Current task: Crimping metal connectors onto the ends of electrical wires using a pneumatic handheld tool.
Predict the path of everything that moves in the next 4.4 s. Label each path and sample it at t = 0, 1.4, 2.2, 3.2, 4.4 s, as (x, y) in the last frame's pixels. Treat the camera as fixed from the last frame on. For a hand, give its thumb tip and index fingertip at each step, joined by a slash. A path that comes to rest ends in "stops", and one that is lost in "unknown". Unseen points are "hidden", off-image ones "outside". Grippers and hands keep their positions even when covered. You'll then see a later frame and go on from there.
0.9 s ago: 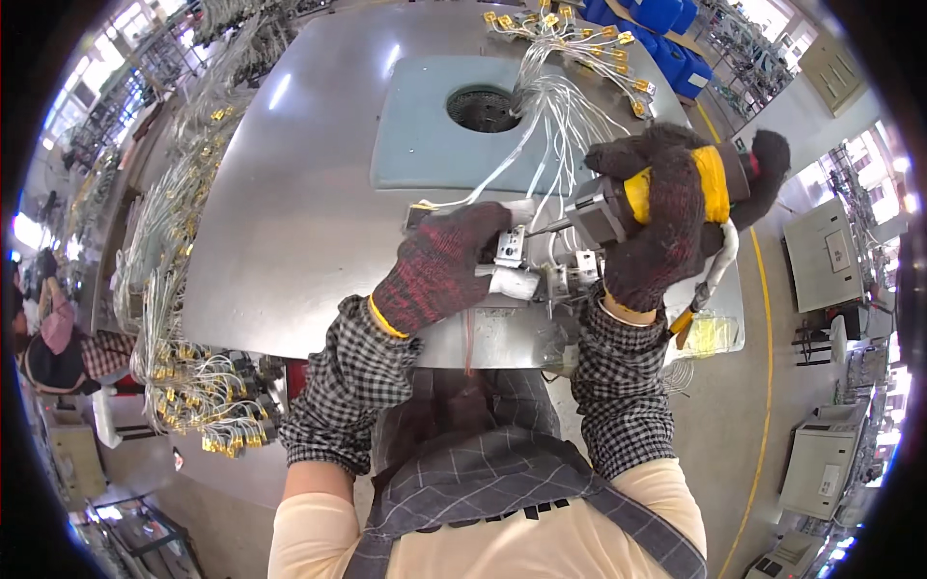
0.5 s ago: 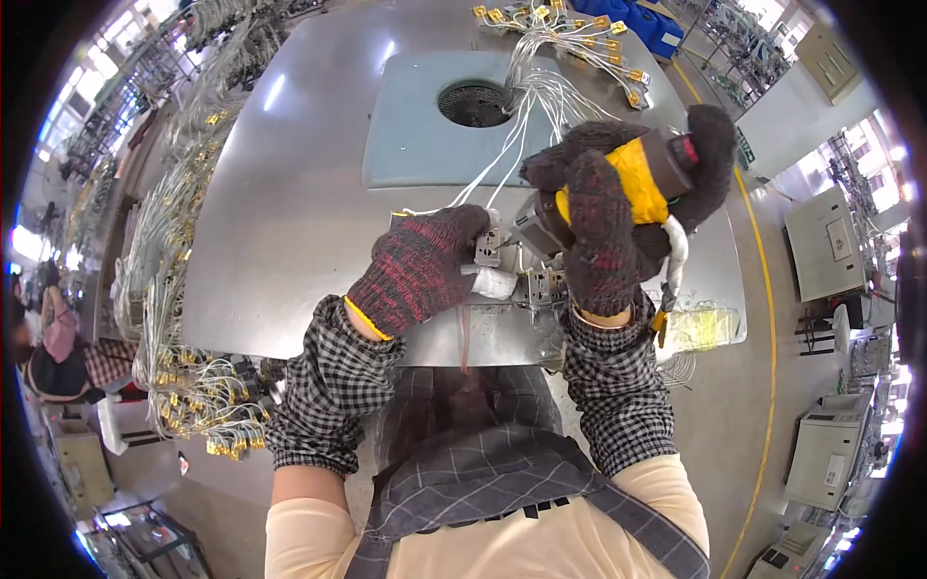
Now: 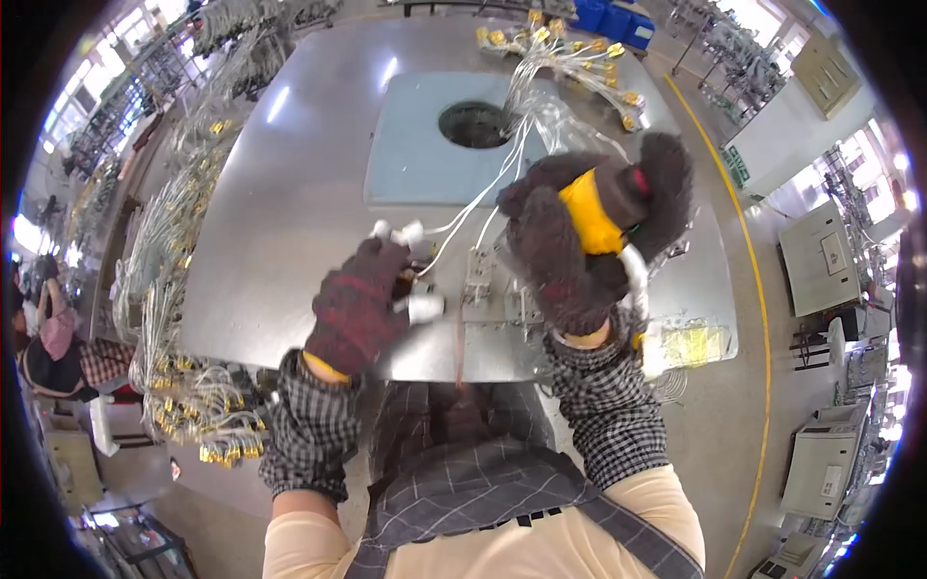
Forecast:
pneumatic tool with yellow tape: (582, 214) (653, 217) (615, 214) (572, 216) (578, 220)
metal connector with white wire: (404, 282) (483, 279) (460, 268) (476, 272) hidden
metal connector with white wire: (394, 239) (394, 239) (394, 239) (414, 241) (471, 280)
left hand: (437, 304)/(414, 230) (486, 315)/(465, 242) (484, 307)/(470, 243) (427, 272)/(426, 211) (488, 314)/(478, 253)
right hand: (546, 194)/(579, 155) (660, 185)/(737, 143) (641, 187)/(707, 137) (571, 207)/(633, 128) (533, 195)/(652, 132)

